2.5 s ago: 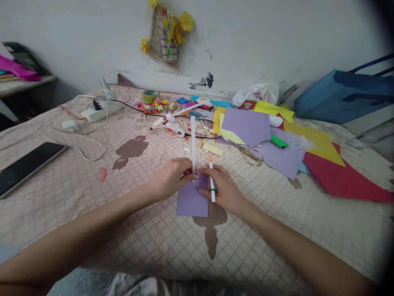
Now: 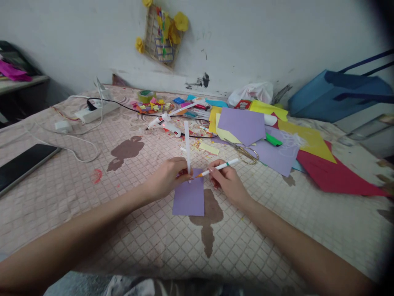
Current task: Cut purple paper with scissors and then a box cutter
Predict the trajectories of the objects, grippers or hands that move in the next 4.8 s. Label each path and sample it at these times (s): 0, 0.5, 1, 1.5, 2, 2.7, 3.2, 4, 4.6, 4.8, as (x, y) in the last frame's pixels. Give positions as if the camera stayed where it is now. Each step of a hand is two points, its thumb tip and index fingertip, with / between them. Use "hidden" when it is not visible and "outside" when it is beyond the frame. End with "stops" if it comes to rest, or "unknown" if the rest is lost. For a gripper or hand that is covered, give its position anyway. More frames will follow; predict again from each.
translucent hot glue stick: (188, 150) (188, 152) (187, 152) (188, 152) (191, 152) (196, 152) stops
white marker with green band and orange tip: (219, 168) (221, 166) (206, 182) (206, 182) (223, 170) (206, 156) (202, 153) (201, 155) (199, 157) (203, 160)
right hand: (209, 167)/(210, 172) (211, 164)/(207, 167) (195, 192)/(194, 175) (194, 193)/(194, 176) (213, 168)/(205, 163) (195, 160)/(200, 166) (192, 158)/(196, 163) (187, 162)/(191, 167) (190, 162)/(193, 166) (193, 164)/(196, 170)

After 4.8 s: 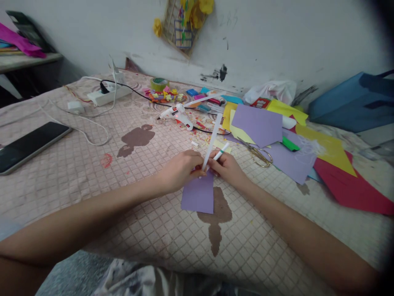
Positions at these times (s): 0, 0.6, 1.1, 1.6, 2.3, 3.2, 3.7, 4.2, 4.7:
white marker with green band and orange tip: (216, 157) (225, 168) (225, 179) (223, 186) (219, 197) (203, 203) (228, 168) (225, 166) (222, 164)
right hand: (206, 160)/(208, 166) (213, 168)/(211, 173) (213, 178)/(211, 181) (210, 184)/(208, 185) (208, 192)/(203, 190) (199, 194)/(195, 192) (217, 167)/(217, 173) (213, 166)/(214, 174) (211, 165)/(212, 171)

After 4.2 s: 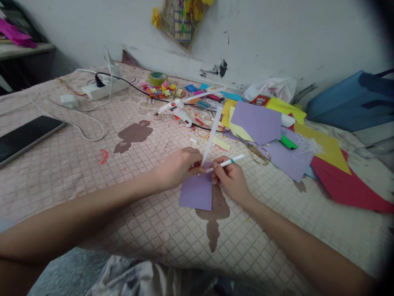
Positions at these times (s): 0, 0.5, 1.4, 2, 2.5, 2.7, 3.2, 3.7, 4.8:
translucent hot glue stick: (211, 141) (211, 140) (212, 140) (213, 139) (210, 137) (209, 138) (207, 140) (200, 138) (205, 147)
white marker with green band and orange tip: (223, 164) (220, 161) (200, 144) (193, 145) (218, 138) (233, 163) (218, 176) stops
right hand: (212, 163)/(213, 171) (210, 162)/(211, 168) (193, 160)/(199, 163) (189, 162)/(193, 162) (208, 139)/(204, 145) (220, 157)/(214, 158) (204, 187)/(205, 170) stops

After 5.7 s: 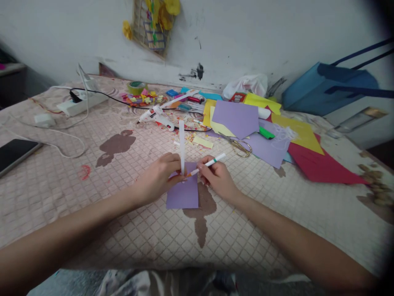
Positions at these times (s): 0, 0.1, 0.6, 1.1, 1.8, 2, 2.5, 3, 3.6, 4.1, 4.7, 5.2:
translucent hot glue stick: (182, 150) (182, 150) (178, 150) (179, 150) (180, 151) (180, 150) (181, 151) (173, 153) (184, 150) (191, 148) (192, 149) (195, 149)
white marker with green band and orange tip: (206, 165) (207, 164) (207, 173) (199, 179) (199, 179) (199, 179) (213, 169) (209, 160) (200, 155) (195, 155) stops
right hand: (198, 165)/(199, 171) (200, 164)/(199, 169) (196, 173)/(192, 166) (187, 192)/(187, 170) (187, 193)/(186, 170) (187, 192)/(186, 170) (204, 168)/(197, 160) (202, 161)/(199, 165) (191, 161)/(192, 165) (186, 162)/(187, 168) stops

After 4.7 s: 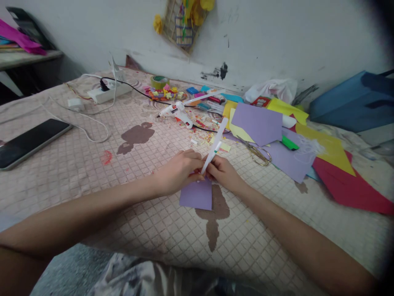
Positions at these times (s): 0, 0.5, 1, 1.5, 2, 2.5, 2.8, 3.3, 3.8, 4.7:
white marker with green band and orange tip: (212, 155) (213, 155) (214, 155) (218, 164) (223, 174) (223, 188) (222, 192) (221, 197) (217, 206) (203, 211)
right hand: (203, 163)/(202, 169) (203, 164)/(201, 168) (203, 165)/(203, 169) (208, 168)/(207, 174) (211, 178)/(210, 181) (210, 187)/(208, 189) (209, 190)/(206, 190) (208, 195)/(204, 193) (206, 198)/(202, 198) (199, 200)/(194, 198)

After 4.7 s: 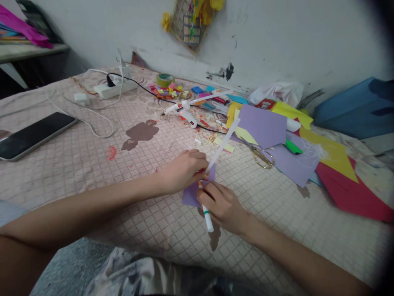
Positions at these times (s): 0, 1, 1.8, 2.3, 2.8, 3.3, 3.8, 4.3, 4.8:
translucent hot glue stick: (222, 147) (220, 147) (221, 148) (220, 148) (222, 147) (222, 147) (219, 147) (216, 148) (214, 148)
white marker with green band and orange tip: (206, 210) (227, 173) (226, 171) (222, 164) (212, 152) (203, 148) (213, 146) (236, 175) (220, 178)
left hand: (207, 173)/(201, 178) (208, 175)/(205, 178) (209, 175)/(206, 178) (208, 175)/(208, 178) (208, 175)/(210, 178) (209, 174)/(210, 178) (208, 175)/(207, 179) stops
right hand: (202, 199)/(197, 197) (216, 174)/(215, 180) (215, 172)/(214, 179) (212, 167)/(211, 174) (201, 164)/(204, 169) (198, 167)/(202, 172) (206, 147)/(207, 154) (226, 172)/(219, 168) (206, 196)/(208, 170)

